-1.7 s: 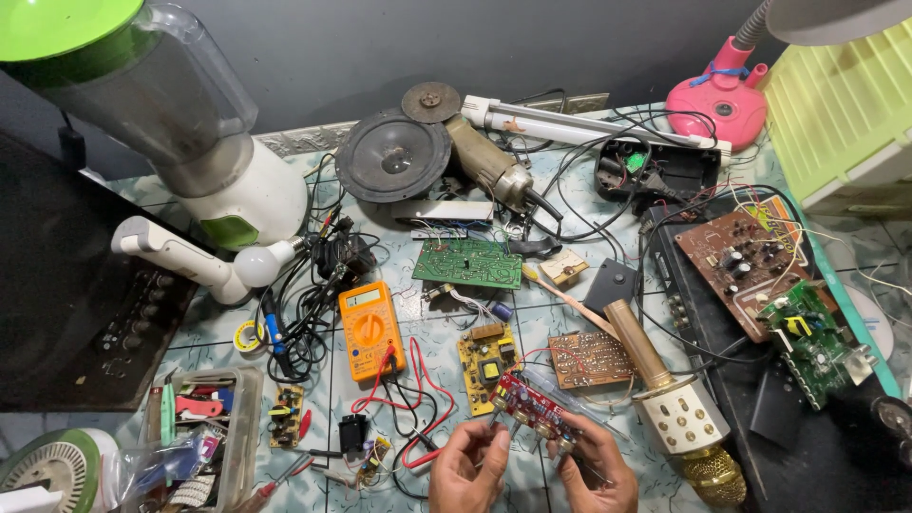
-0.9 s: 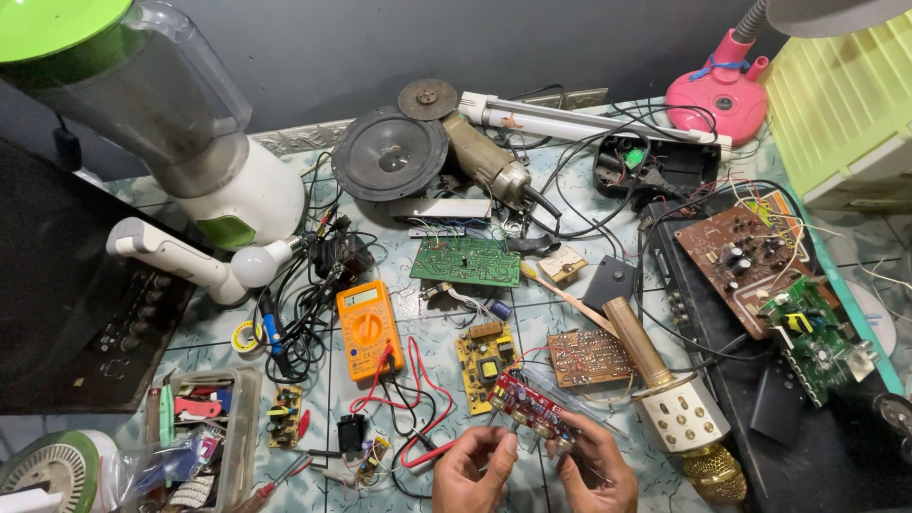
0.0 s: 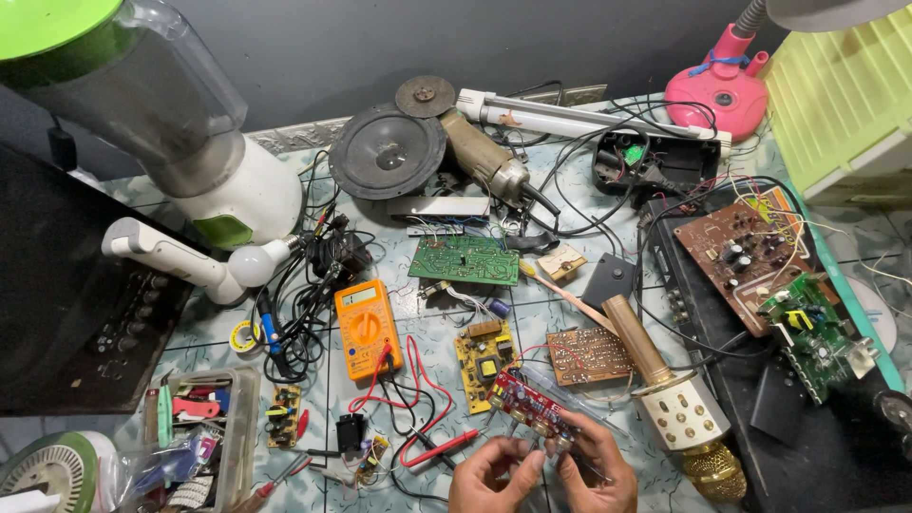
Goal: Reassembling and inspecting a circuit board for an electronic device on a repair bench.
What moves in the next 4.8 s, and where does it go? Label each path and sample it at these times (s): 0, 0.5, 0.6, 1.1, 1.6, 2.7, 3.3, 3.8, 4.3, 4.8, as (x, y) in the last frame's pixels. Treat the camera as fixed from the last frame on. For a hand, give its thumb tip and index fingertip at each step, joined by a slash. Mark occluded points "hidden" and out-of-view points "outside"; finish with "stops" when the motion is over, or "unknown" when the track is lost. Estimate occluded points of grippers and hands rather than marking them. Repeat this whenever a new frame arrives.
left hand: (541, 454)/(530, 455) (557, 461)/(550, 467) (555, 460)/(551, 465) (554, 463)/(546, 469) (539, 454)/(530, 451) (515, 438)/(512, 435) (507, 434)/(510, 443) (486, 422)/(489, 423) stops

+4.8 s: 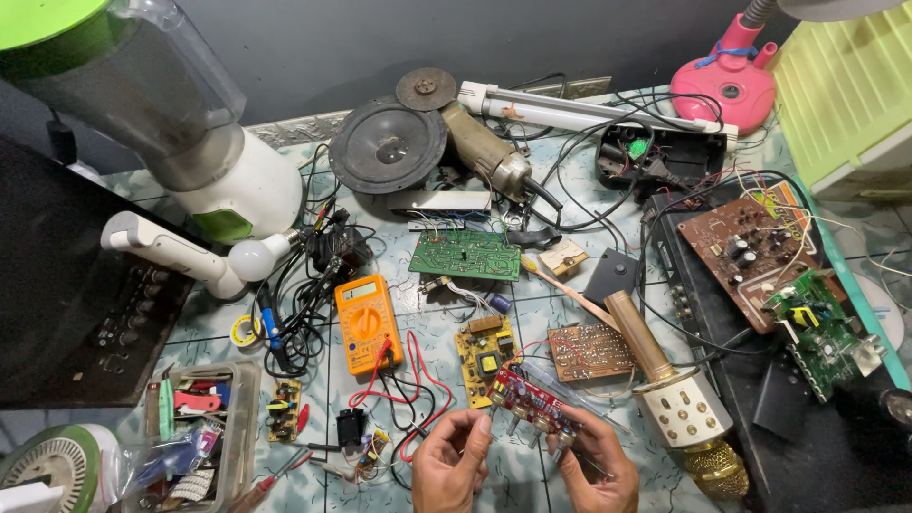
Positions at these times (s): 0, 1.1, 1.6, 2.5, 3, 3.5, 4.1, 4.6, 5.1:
left hand: (484, 419)/(488, 422) (487, 421)/(492, 423) (510, 429)/(512, 441) (531, 445)/(528, 445) (532, 447)/(527, 448) (553, 463)/(543, 460) (552, 465)/(538, 460) (500, 433)/(514, 438) (481, 420)/(490, 420)

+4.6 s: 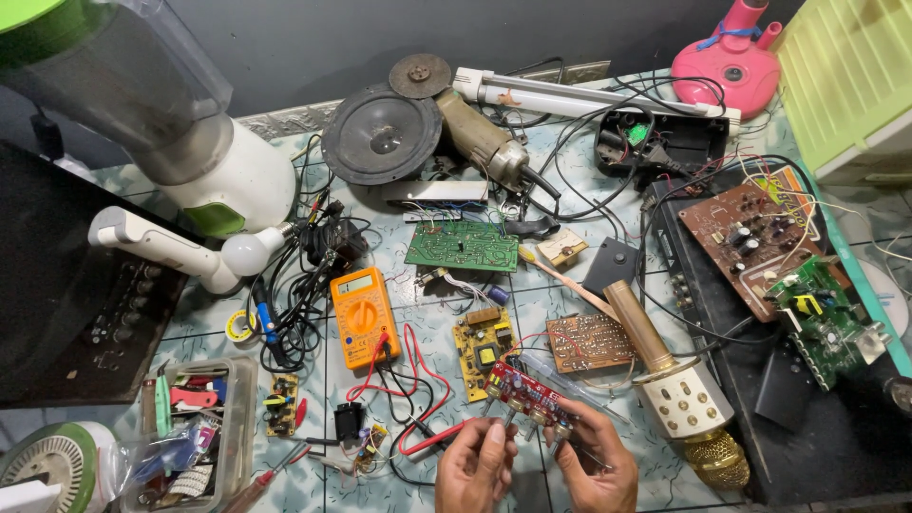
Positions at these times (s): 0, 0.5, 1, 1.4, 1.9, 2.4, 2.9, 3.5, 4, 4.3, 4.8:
left hand: (498, 426)/(513, 430) (479, 413)/(488, 413) (480, 411)/(487, 416) (492, 417)/(493, 418) (504, 422)/(504, 434) (528, 439)/(521, 440) (528, 436)/(524, 443) (552, 454)/(547, 455) (551, 454)/(542, 455) (524, 441)/(509, 419) (482, 394)/(486, 373)

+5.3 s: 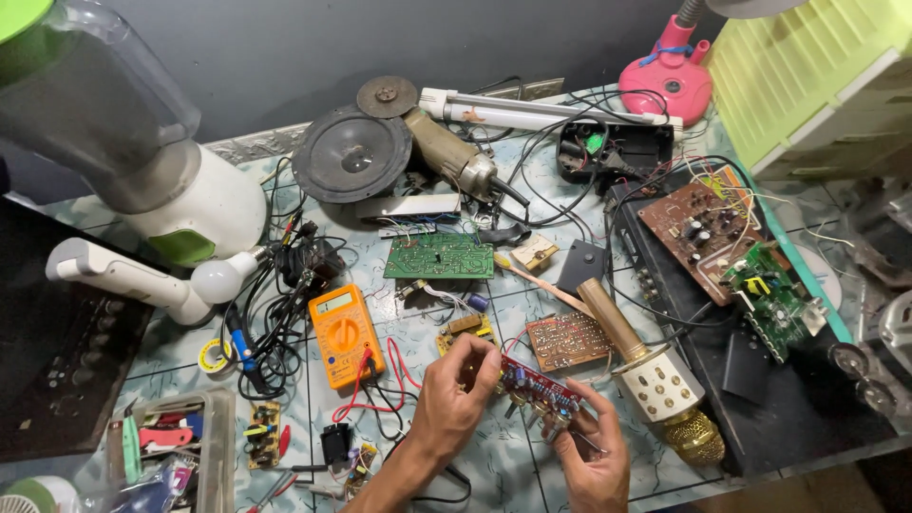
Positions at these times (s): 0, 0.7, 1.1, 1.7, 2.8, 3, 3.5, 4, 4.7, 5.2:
red circuit board with potentiometers: (537, 390) (514, 383) (497, 376) (514, 403) (511, 412) (517, 411) (529, 407) stops
left hand: (497, 358)/(498, 372) (468, 366)/(483, 370) (450, 345)/(467, 352) (463, 356)/(474, 365) (470, 396)/(478, 400) (475, 401)/(479, 398) (488, 408)/(487, 403) (488, 408)/(487, 403) (486, 406)/(486, 401) (497, 423)/(487, 402)
right hand: (554, 423)/(571, 382) (541, 412)/(566, 368) (518, 415)/(542, 369) (542, 443)/(555, 393) (534, 434)/(550, 394) (540, 431)/(558, 395) (558, 425)/(576, 393) stops

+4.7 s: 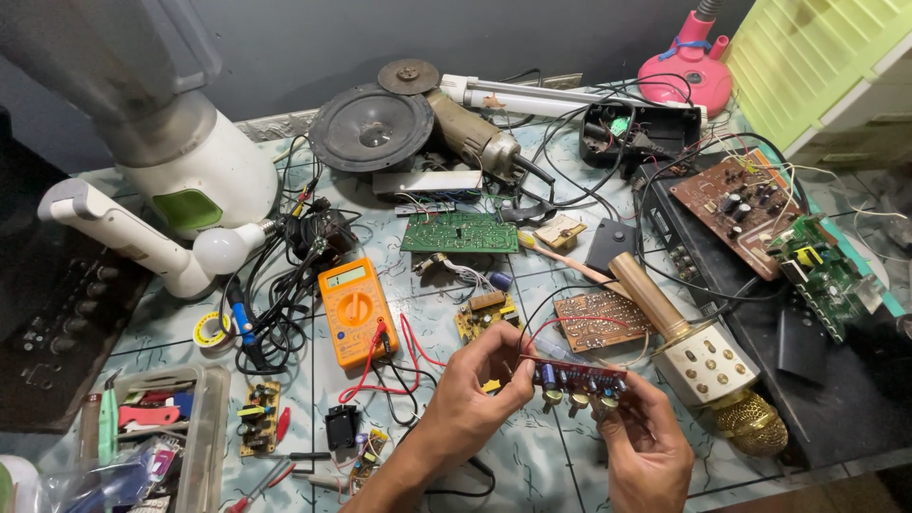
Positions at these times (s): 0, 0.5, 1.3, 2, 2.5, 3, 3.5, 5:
red circuit board with potentiometers: (577, 380) (572, 377) (571, 373) (570, 373) (569, 373) (568, 369) (566, 369) (551, 375)
left hand: (534, 367)/(534, 363) (550, 384)/(534, 364) (546, 372)/(536, 360) (548, 373)/(537, 359) (546, 371)/(537, 357) (544, 367)/(535, 355) (549, 371)/(534, 352) (554, 378)/(523, 362)

